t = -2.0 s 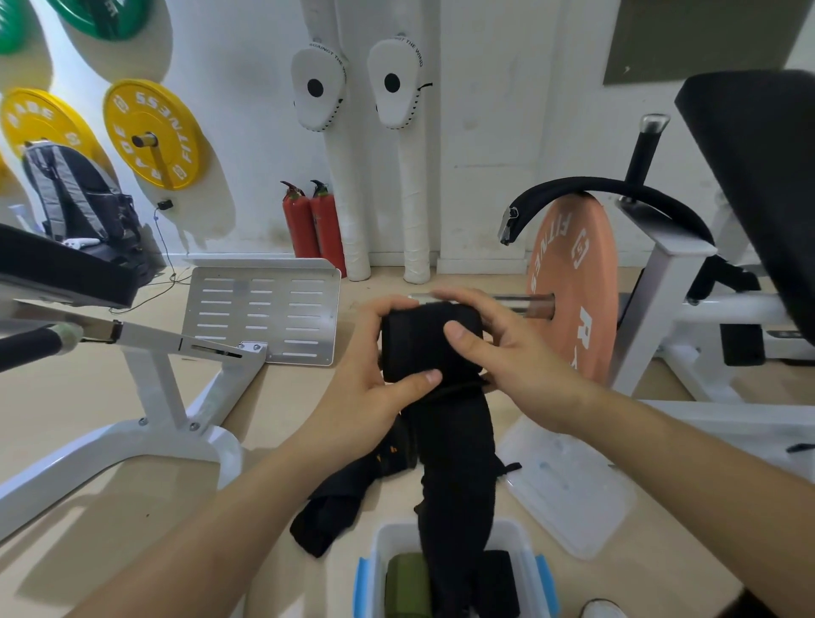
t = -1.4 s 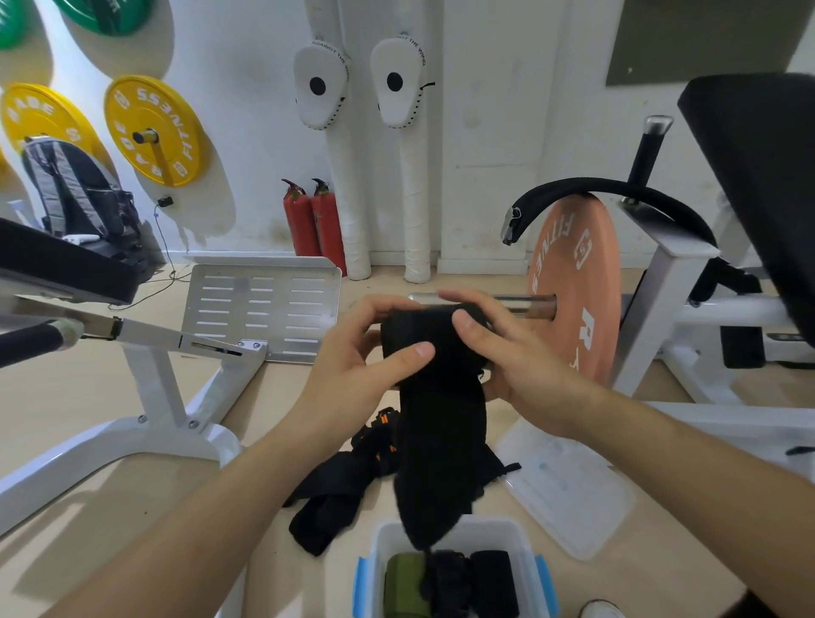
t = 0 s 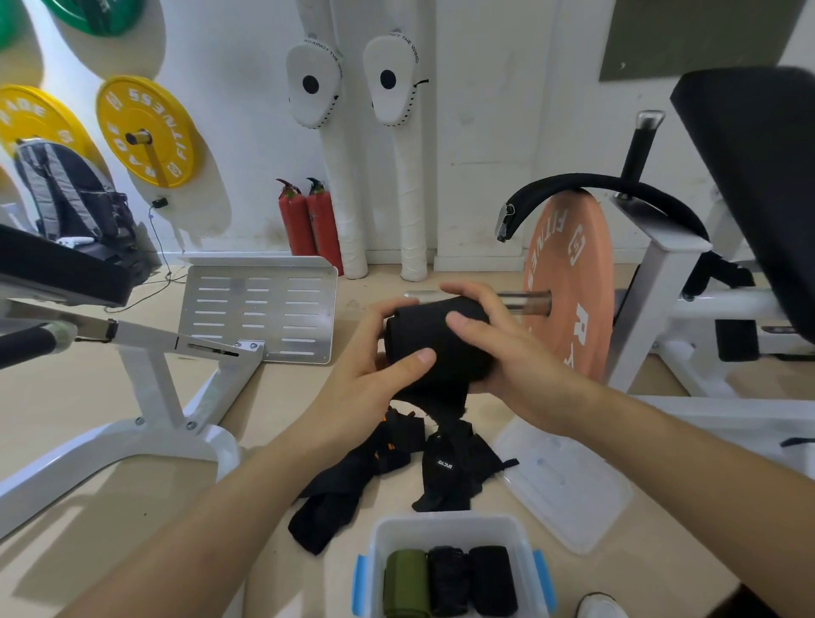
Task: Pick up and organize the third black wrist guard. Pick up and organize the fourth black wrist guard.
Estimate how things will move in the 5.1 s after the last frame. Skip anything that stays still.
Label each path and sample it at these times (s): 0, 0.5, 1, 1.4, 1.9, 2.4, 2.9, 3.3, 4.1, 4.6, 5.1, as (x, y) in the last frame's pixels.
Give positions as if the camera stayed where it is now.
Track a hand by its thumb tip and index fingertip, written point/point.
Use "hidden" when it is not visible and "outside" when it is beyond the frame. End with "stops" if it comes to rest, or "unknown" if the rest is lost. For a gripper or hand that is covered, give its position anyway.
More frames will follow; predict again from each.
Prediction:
black rolled wrist wrap: (438, 344) (437, 366) (450, 505) (446, 568) (423, 617) outside stops
black XTEP wrist wraps: (334, 497) (334, 497) (334, 497) (334, 497) (334, 497) (334, 497) (334, 497) (334, 497) (334, 497) (334, 497) (334, 455)
black wrist guard with white logo: (450, 469) (450, 469) (450, 469) (450, 469) (450, 469) (450, 469) (450, 469) (450, 469) (446, 477) (444, 485) (439, 485)
left hand: (431, 350)/(421, 302) (421, 342)/(435, 346) (446, 546)/(437, 472) (435, 606)/(433, 533) outside/(377, 568) outside/(372, 563) outside/(373, 563) outside/(372, 567) (417, 522)/(419, 515) (376, 494)/(375, 482) (352, 521)/(353, 517)
right hand: (438, 321)/(436, 290) (433, 370)/(431, 325) (463, 529)/(440, 477) (442, 568)/(430, 533) outside/(417, 588) outside/(403, 603) outside/(398, 614) outside/(409, 595) (446, 506)/(429, 468) (452, 453)/(443, 447) (429, 507)/(413, 492)

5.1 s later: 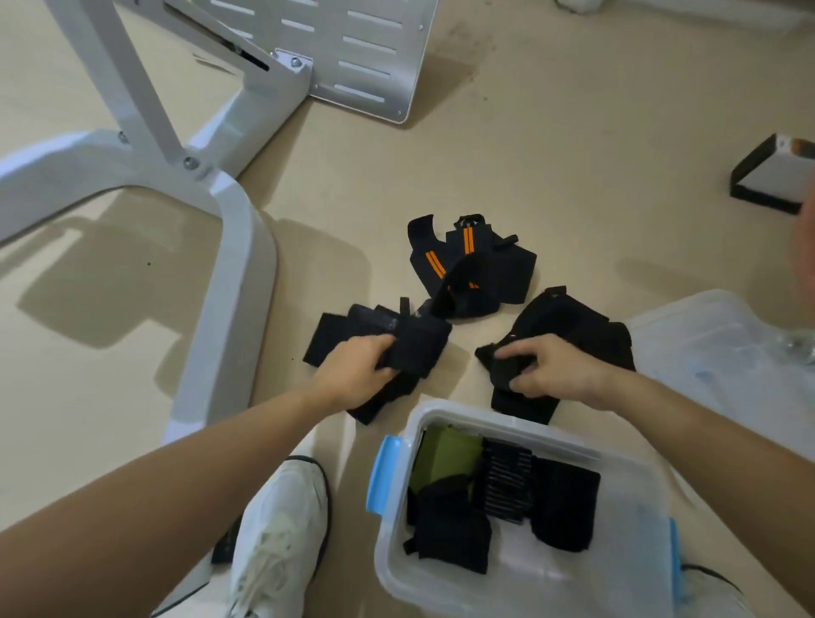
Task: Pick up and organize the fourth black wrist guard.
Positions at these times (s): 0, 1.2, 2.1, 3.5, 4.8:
black XTEP wrist wraps: (382, 349) (388, 341) (482, 342) outside hidden
black wrist guard with white logo: (535, 363) (526, 379) stops
left hand: (394, 368)/(396, 362) (371, 290)/(382, 268) (394, 322)/(399, 331) unknown
right hand: (513, 391)/(491, 359) (381, 325)/(391, 284) (536, 338)/(531, 296) unknown

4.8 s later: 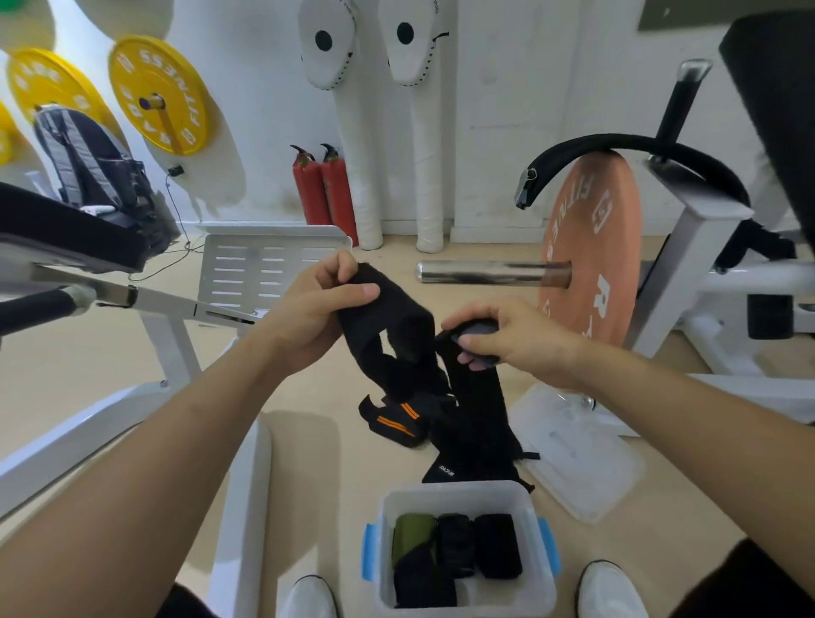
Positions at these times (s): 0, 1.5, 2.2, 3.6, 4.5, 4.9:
black XTEP wrist wraps: (427, 357) (420, 362) (448, 382) (398, 394) (429, 379) (428, 369)
left hand: (375, 293)/(340, 284) (383, 332)/(398, 302) (431, 367)/(438, 324) (381, 288)/(389, 270) (424, 283)/(429, 274) (401, 258)/(393, 248)
right hand: (462, 343)/(444, 329) (410, 342)/(428, 278) (444, 300)/(469, 263) (457, 289)/(454, 293) (459, 271)/(434, 278) (440, 322)/(431, 289)

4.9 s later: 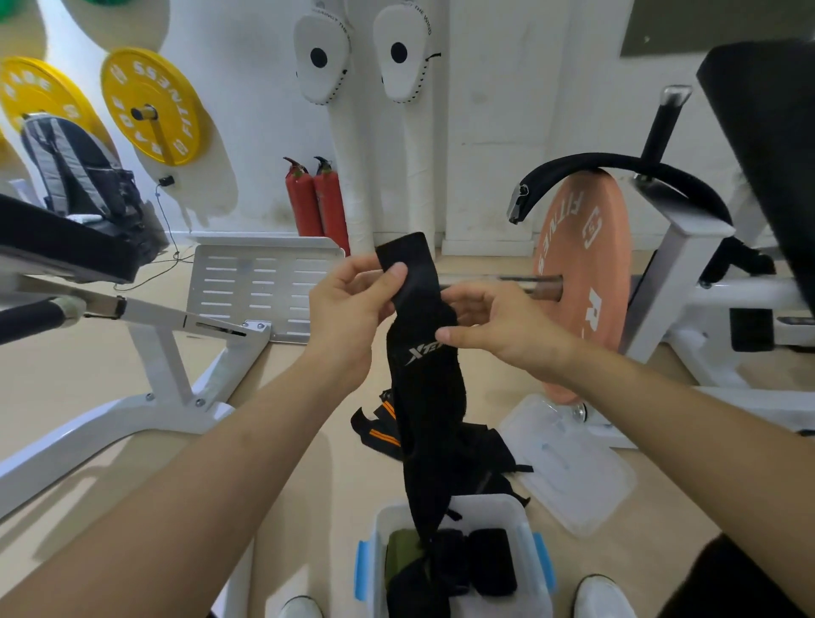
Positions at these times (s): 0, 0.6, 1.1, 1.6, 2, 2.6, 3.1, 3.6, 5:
black XTEP wrist wraps: (427, 382) (426, 377) (412, 392) (417, 396) (409, 376) (436, 399) (422, 368) (421, 378) (430, 364)
left hand: (400, 272)/(392, 262) (388, 290)/(387, 268) (375, 298)/(399, 290) (397, 304)/(400, 288) (396, 298)/(396, 284) (417, 304)/(414, 287) (421, 300)/(423, 285) (420, 309)/(418, 285) (415, 312)/(419, 274)
right hand: (438, 335)/(429, 303) (427, 326)/(420, 314) (421, 321)/(409, 310) (425, 323)/(409, 310) (429, 291)/(405, 320) (438, 317)/(422, 298) (437, 315)/(431, 275) (444, 268)/(418, 303) (448, 269)/(422, 294)

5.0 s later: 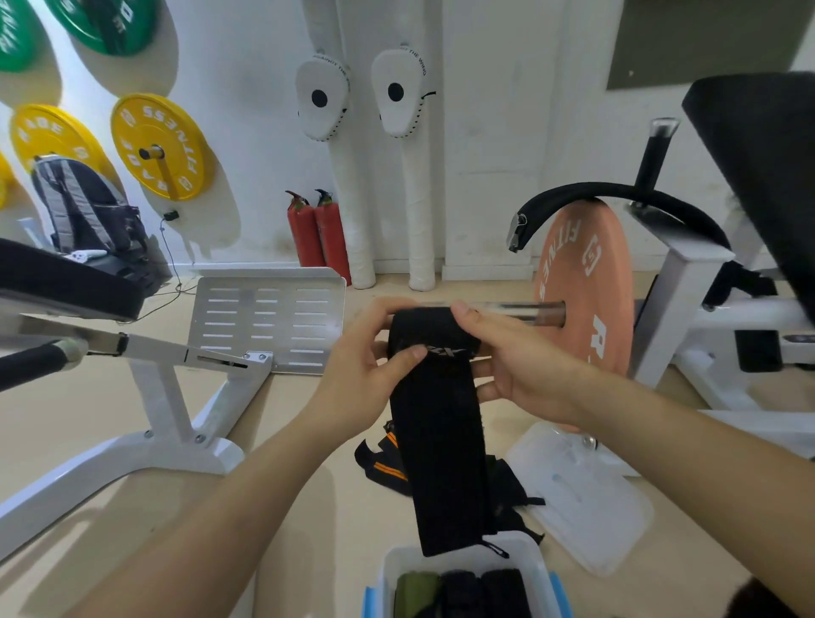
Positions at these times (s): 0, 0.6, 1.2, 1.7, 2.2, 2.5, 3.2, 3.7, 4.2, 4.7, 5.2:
black XTEP wrist wraps: (438, 401) (437, 394) (434, 367) (436, 383) (431, 368) (442, 370) (437, 375) (429, 359) (441, 357) (433, 359) (463, 460)
left hand: (420, 348)/(424, 310) (428, 332)/(426, 330) (431, 350)/(410, 300) (430, 318)/(434, 327) (423, 343)/(412, 303) (445, 378)/(436, 316) (410, 316)/(429, 342) (418, 353)/(418, 319) (436, 360)/(407, 302) (427, 343)/(415, 318) (450, 485)/(444, 423)
right hand: (453, 305)/(427, 329) (444, 357)/(439, 313) (448, 314)/(429, 310) (447, 333)/(437, 316) (456, 310)/(430, 319) (448, 319)/(434, 318) (444, 351)/(450, 310) (455, 310)/(429, 316) (452, 339)/(446, 304) (449, 324)/(431, 312) (474, 431)/(450, 439)

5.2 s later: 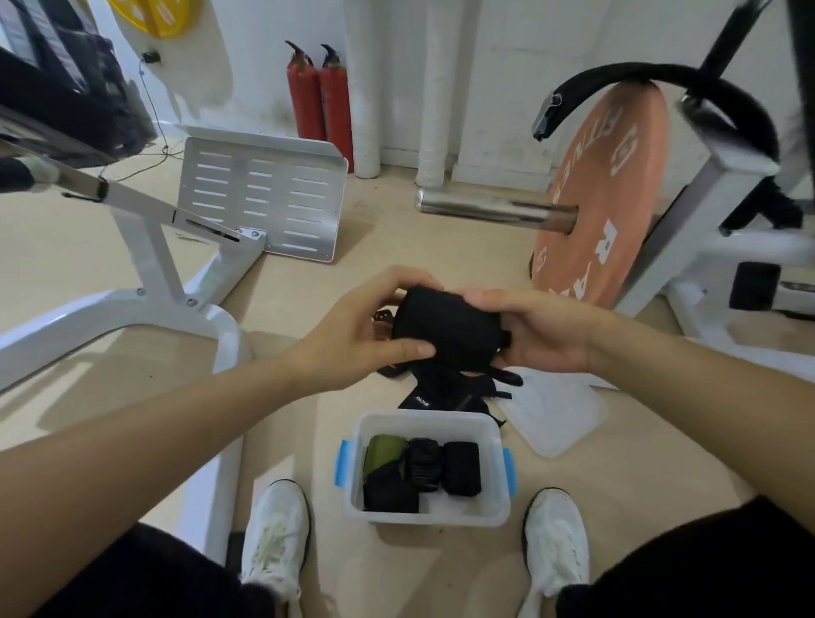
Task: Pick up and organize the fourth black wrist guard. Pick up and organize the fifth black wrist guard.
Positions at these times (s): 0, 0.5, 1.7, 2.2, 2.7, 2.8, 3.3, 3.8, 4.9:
black XTEP wrist wraps: (447, 329) (430, 345) (440, 492) (438, 501) (438, 508) (438, 508) (446, 511) stops
black wrist guard with gray lettering: (463, 386) (463, 386) (463, 386) (463, 386) (463, 386) (463, 386) (432, 324) (428, 298) (389, 327)
left hand: (431, 349)/(433, 292) (436, 368)/(431, 305) (428, 505)/(437, 472) (421, 507)/(430, 469) (428, 506)/(432, 475) (429, 505)/(432, 474) (423, 408)/(425, 402) (424, 379)/(428, 356) (347, 371)/(346, 377)
right hand: (462, 304)/(437, 314) (449, 351)/(442, 303) (453, 500)/(446, 476) (449, 512)/(442, 487) (438, 508)/(432, 491) (439, 511)/(437, 497) (461, 374)/(464, 365) (446, 359)/(444, 357) (422, 388)/(431, 364)

